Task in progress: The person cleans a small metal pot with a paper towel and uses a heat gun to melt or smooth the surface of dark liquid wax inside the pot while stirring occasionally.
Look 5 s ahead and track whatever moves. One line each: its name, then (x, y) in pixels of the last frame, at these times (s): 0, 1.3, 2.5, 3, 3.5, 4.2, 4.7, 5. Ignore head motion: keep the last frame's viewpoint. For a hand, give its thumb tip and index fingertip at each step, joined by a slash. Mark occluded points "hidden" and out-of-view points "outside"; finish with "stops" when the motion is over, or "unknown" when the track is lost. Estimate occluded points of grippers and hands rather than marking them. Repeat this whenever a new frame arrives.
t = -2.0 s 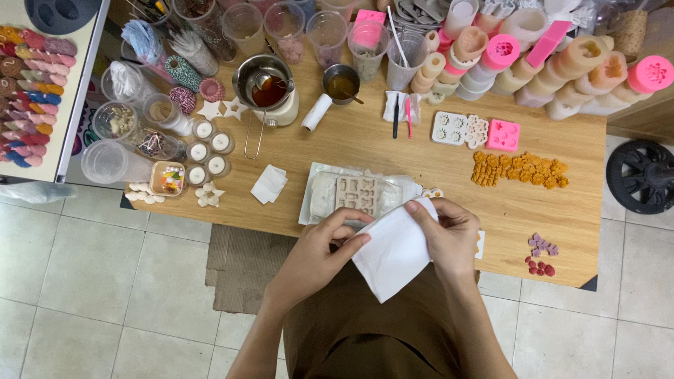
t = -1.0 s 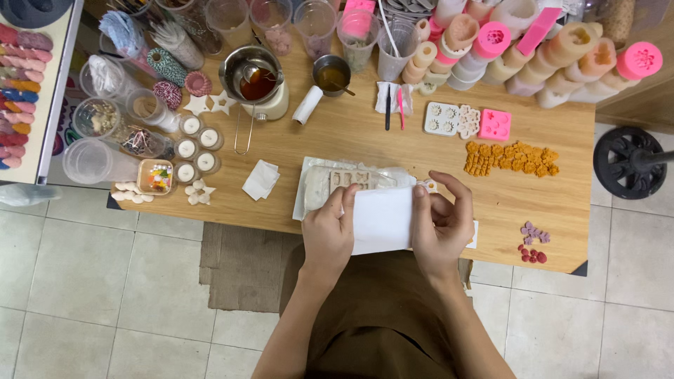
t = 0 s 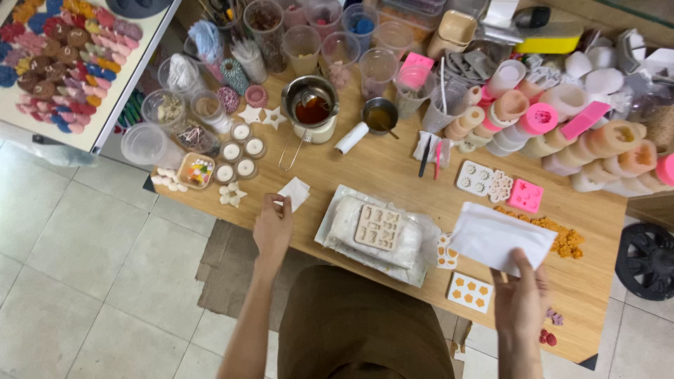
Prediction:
large white paper towel: (501, 239) (463, 226) (455, 233) (478, 195) (455, 213) (448, 207) (435, 192) (436, 208)
small folded white tissue: (294, 194) (286, 146) (315, 155) (372, 241) (395, 266) (398, 272) stops
small steel pot with wire handle: (310, 102) (310, 102) (322, 107) (390, 176) (419, 199) (422, 207) stops
metal spoon with wire handle: (314, 101) (314, 101) (327, 106) (394, 174) (423, 199) (421, 203) (424, 204) (426, 204)
left hand: (287, 202)/(281, 204) (278, 145)/(281, 140) (318, 150)/(323, 165) (372, 231)/(377, 256) (395, 258)/(399, 282) (402, 265)/(403, 290) stops
right hand: (520, 256)/(519, 250) (486, 236)/(485, 229) (478, 237)/(476, 228) (478, 207)/(478, 189) (443, 231)/(449, 216) (440, 222)/(447, 204) (433, 213)/(433, 198) (426, 229)/(435, 219)

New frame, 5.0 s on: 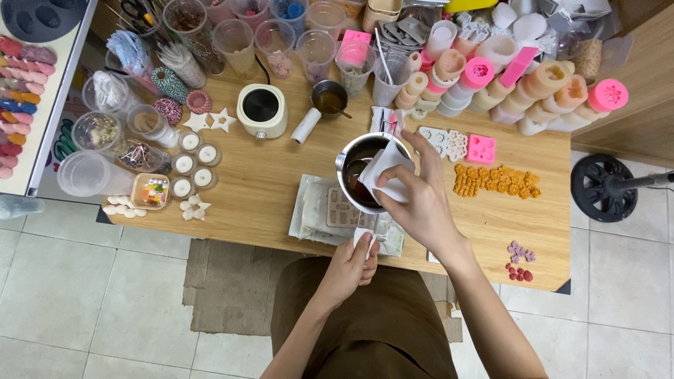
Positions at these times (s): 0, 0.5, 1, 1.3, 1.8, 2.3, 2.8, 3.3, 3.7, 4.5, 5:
large white paper towel: (385, 172) (415, 169) (430, 208) (450, 217) (444, 211) (420, 210) (432, 203) (413, 187) (405, 186) (410, 181) (453, 193)
small folded white tissue: (363, 240) (364, 237) (368, 239) (368, 239) (366, 239) (367, 237) (356, 237) (362, 238) (366, 239) (368, 241) (340, 255)
small steel pot with wire handle: (373, 172) (376, 168) (377, 167) (378, 169) (377, 168) (374, 167) (357, 168) (354, 168) (357, 170) (361, 172) (346, 189)
metal spoon with wire handle: (376, 170) (379, 169) (387, 177) (393, 180) (393, 177) (390, 177) (374, 178) (370, 176) (361, 175) (365, 179) (349, 191)
left hand: (367, 234)/(373, 257) (367, 231)/(373, 254) (371, 231)/(381, 254) (371, 233)/(378, 254) (369, 232)/(378, 253) (368, 230)/(378, 252) (358, 230)/(368, 251) (364, 231)/(375, 252) (367, 233)/(379, 254) (370, 235)/(378, 257) (343, 248)/(350, 272)
right hand: (381, 193)/(386, 182) (418, 185)/(428, 174) (451, 204)/(435, 192) (476, 209)/(442, 184) (461, 207)/(449, 191) (440, 203)/(415, 189) (443, 198)/(441, 191) (417, 186)/(422, 182) (398, 193)/(416, 181) (406, 185)/(418, 182) (468, 194)/(468, 186)

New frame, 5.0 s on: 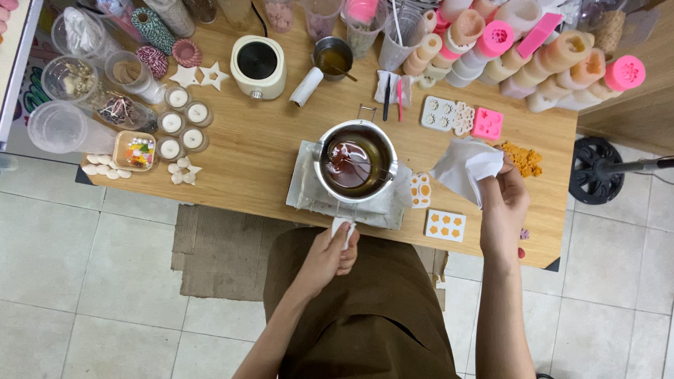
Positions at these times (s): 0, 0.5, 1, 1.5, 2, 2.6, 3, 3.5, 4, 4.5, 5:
large white paper towel: (467, 168) (445, 177) (418, 170) (399, 162) (385, 159) (388, 193) (389, 195) (386, 207) (391, 214) (401, 221) (397, 178)
small folded white tissue: (342, 230) (274, 177) (259, 106) (247, 107) (341, 187) (354, 168) (352, 174) (333, 175) (348, 185) (363, 188) (345, 175)
small steel pot with wire handle: (355, 160) (276, 107) (255, 54) (248, 48) stops
metal spoon with wire handle: (356, 162) (278, 111) (263, 61) (258, 55) stops
left hand: (346, 222)/(352, 247) (274, 171)/(287, 190) (259, 98)/(270, 115) (254, 94)/(261, 105) (376, 198)/(363, 181) (379, 181)/(369, 163) (381, 197)/(372, 158) (354, 187)/(354, 184) (379, 206)/(368, 188) (397, 203)/(388, 172) (379, 179)/(367, 156)
right hand: (483, 170)/(483, 161) (464, 180)/(469, 172) (441, 176)/(459, 147) (428, 168)/(422, 149) (401, 168)/(421, 177) (406, 193)/(395, 181) (397, 201)/(390, 194) (409, 202)/(403, 205) (428, 229)/(416, 221) (408, 193)/(406, 198) (393, 194)/(395, 177)

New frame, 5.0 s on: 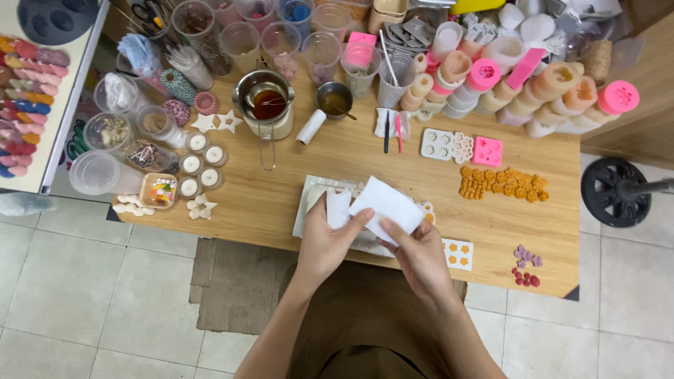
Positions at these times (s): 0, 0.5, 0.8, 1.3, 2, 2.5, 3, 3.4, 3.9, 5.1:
large white paper towel: (388, 210) (420, 214) (420, 215) (416, 211) (419, 213) (416, 220) (413, 224) (446, 197) (450, 199) (435, 225)
small folded white tissue: (338, 208) (249, 193) (222, 177) (259, 155) (261, 152) (270, 153) (267, 145) (277, 156) (361, 243) (395, 271)
small steel pot with wire handle: (263, 97) (263, 97) (263, 97) (263, 97) (263, 97) (262, 105) (265, 105) (274, 107) (371, 185) (406, 208)
metal spoon with wire handle: (272, 102) (272, 102) (272, 102) (272, 102) (272, 102) (272, 111) (273, 111) (281, 113) (378, 191) (406, 212)
left hand: (368, 211)/(359, 191) (214, 186)/(264, 174) (196, 164)/(231, 159) (240, 132)/(275, 138) (238, 139)/(275, 139) (272, 148)/(285, 145) (270, 149)/(276, 148) (276, 146)/(282, 161) (365, 234)/(372, 255) (412, 271)/(399, 291)
right hand: (385, 225)/(388, 210) (422, 221)/(420, 216) (423, 223)/(421, 220) (420, 219)/(417, 216) (423, 222)/(420, 219) (422, 228)/(418, 225) (423, 226)/(416, 220) (458, 205)/(452, 198) (451, 213)/(455, 194) (431, 232)/(448, 220)

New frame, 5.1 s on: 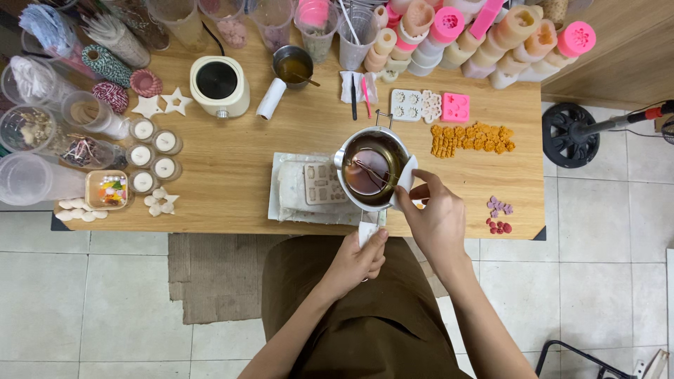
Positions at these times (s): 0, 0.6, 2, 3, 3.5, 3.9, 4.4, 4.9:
large white paper towel: (404, 181) (417, 182) (413, 163) (384, 156) (399, 160) (412, 168) stops
metal spoon with wire handle: (374, 172) (386, 165) (386, 172) (375, 171) (382, 171) (386, 177) stops
right hand: (400, 189)/(416, 175) (423, 182)/(428, 176) (413, 171)/(420, 153) (392, 163)/(393, 150) (406, 165)/(398, 136) (419, 177)/(414, 159) (419, 167)/(418, 166) (425, 170)/(429, 163)

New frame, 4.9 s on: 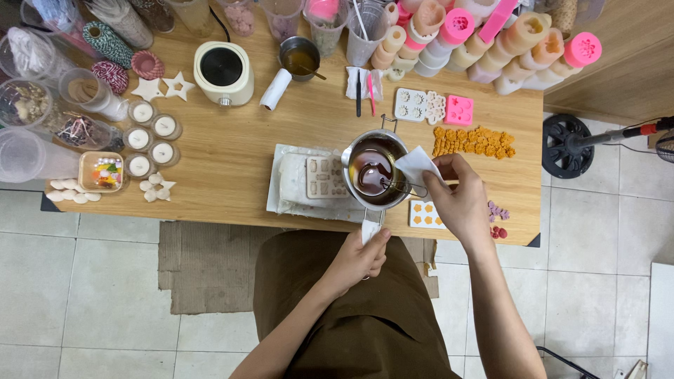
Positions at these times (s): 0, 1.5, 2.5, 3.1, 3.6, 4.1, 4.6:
large white paper towel: (418, 168) (427, 173) (427, 168) (420, 189) (418, 188) (422, 182) (404, 157)
metal spoon with wire handle: (395, 182) (401, 178) (403, 174) (392, 179) (391, 178) (392, 172) (376, 155)
right hand: (430, 174)/(434, 167) (422, 178)/(445, 147) (428, 167)/(431, 157) (429, 187)/(422, 180) (421, 185)/(422, 179) (419, 180)/(424, 164) (404, 160)/(396, 146)

